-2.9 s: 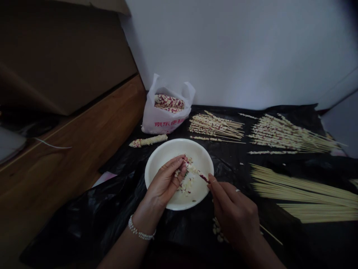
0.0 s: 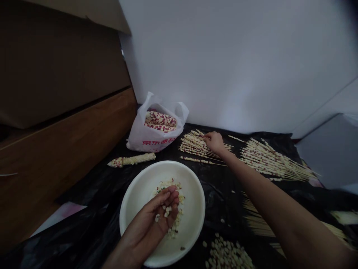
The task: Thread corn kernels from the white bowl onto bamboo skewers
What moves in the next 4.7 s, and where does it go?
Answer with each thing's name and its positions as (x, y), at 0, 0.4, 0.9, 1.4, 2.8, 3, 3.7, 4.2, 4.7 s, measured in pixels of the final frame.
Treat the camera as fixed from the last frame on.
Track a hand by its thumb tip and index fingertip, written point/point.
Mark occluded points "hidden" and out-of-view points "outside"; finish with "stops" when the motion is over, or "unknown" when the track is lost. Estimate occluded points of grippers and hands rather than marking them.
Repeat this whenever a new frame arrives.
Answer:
thin bamboo skewer: hidden hidden hidden hidden hidden (234, 235) (241, 244) (239, 245) (237, 238)
handful of corn kernels: (164, 213) (164, 211) (165, 212) (164, 212) (169, 213) (154, 205) (166, 199) hidden hidden
left hand: (171, 195)/(171, 186) (171, 195)/(171, 187) (168, 193)/(173, 183) (169, 198)/(173, 184) (171, 210)/(179, 186) (159, 199)/(161, 177) (175, 189)/(181, 185) (191, 203)/(198, 198) (187, 204)/(192, 202)
right hand: (204, 138)/(206, 134) (201, 138)/(203, 134) (213, 147)/(213, 144) (266, 206)/(259, 202) (214, 218)/(204, 199) (204, 221)/(199, 215) (210, 229)/(210, 228) (208, 222)/(212, 230) (208, 217)/(209, 222)

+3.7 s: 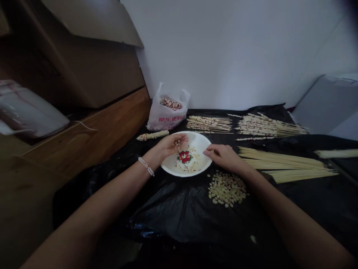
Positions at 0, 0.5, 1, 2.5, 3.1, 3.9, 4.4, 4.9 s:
thin bamboo skewer: (226, 158) (226, 160) (226, 160) (227, 160) (230, 151) (219, 151) stops
left hand: (182, 137)/(185, 134) (193, 144)/(198, 141) (191, 145)/(194, 146) (211, 160)/(204, 170) unknown
right hand: (205, 152)/(207, 157) (204, 151)/(209, 159) (205, 150)/(207, 158) (207, 148)/(206, 154) (212, 144)/(214, 155) (208, 148)/(203, 140) stops

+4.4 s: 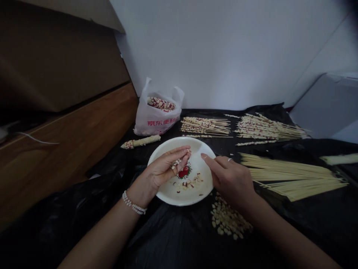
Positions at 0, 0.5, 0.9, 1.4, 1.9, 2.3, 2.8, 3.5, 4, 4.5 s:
right hand: (212, 167)/(202, 156) (212, 167)/(204, 155) (211, 167)/(204, 155) (211, 170)/(204, 157) (211, 167)/(205, 156) (213, 169)/(206, 163) (213, 167)/(208, 159) stops

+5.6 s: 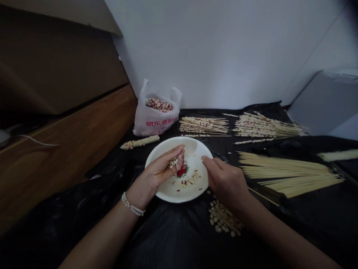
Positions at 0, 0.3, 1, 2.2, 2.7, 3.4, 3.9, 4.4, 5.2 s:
left hand: (181, 151)/(183, 147) (184, 153)/(186, 150) (186, 155)/(189, 148) (180, 154)/(182, 145) (179, 150)/(180, 146) (181, 152)/(183, 147) (187, 153)/(186, 150) (190, 156)/(190, 153) (179, 150)/(184, 146)

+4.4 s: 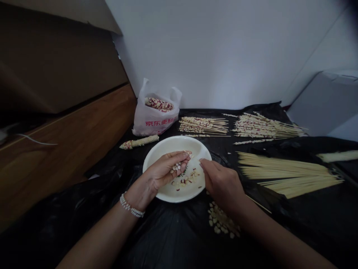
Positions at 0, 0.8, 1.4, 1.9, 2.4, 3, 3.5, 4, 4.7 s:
thin bamboo skewer: (217, 174) (218, 174) (219, 173) (220, 173) (221, 173) (218, 175) (211, 166) (205, 164) (200, 160)
handful of corn kernels: (177, 167) (172, 164) stops
left hand: (189, 156)/(189, 153) (179, 150)/(183, 146) (181, 154)/(184, 147) (181, 153)/(182, 147) (180, 153)/(181, 146) (181, 153)/(183, 147) (178, 150)/(179, 144) unknown

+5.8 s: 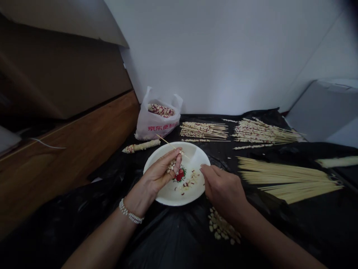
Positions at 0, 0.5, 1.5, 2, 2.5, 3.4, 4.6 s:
thin bamboo skewer: (194, 164) (193, 164) (206, 150) (220, 150) (204, 156) (202, 155) (189, 155)
handful of corn kernels: (172, 167) (181, 177) (173, 167) (174, 168) (176, 167) (175, 167) (170, 165)
left hand: (178, 154)/(178, 147) (191, 163)/(191, 159) (179, 155)/(184, 151) (179, 155)/(183, 151) (176, 155)/(185, 152) (180, 158)/(185, 150) (175, 157)/(179, 149)
right hand: (207, 174)/(201, 171) (203, 175)/(200, 178) (210, 161)/(206, 157) (214, 159)/(210, 155) (204, 168)/(205, 154) (208, 163)/(205, 168) (192, 162)/(194, 166)

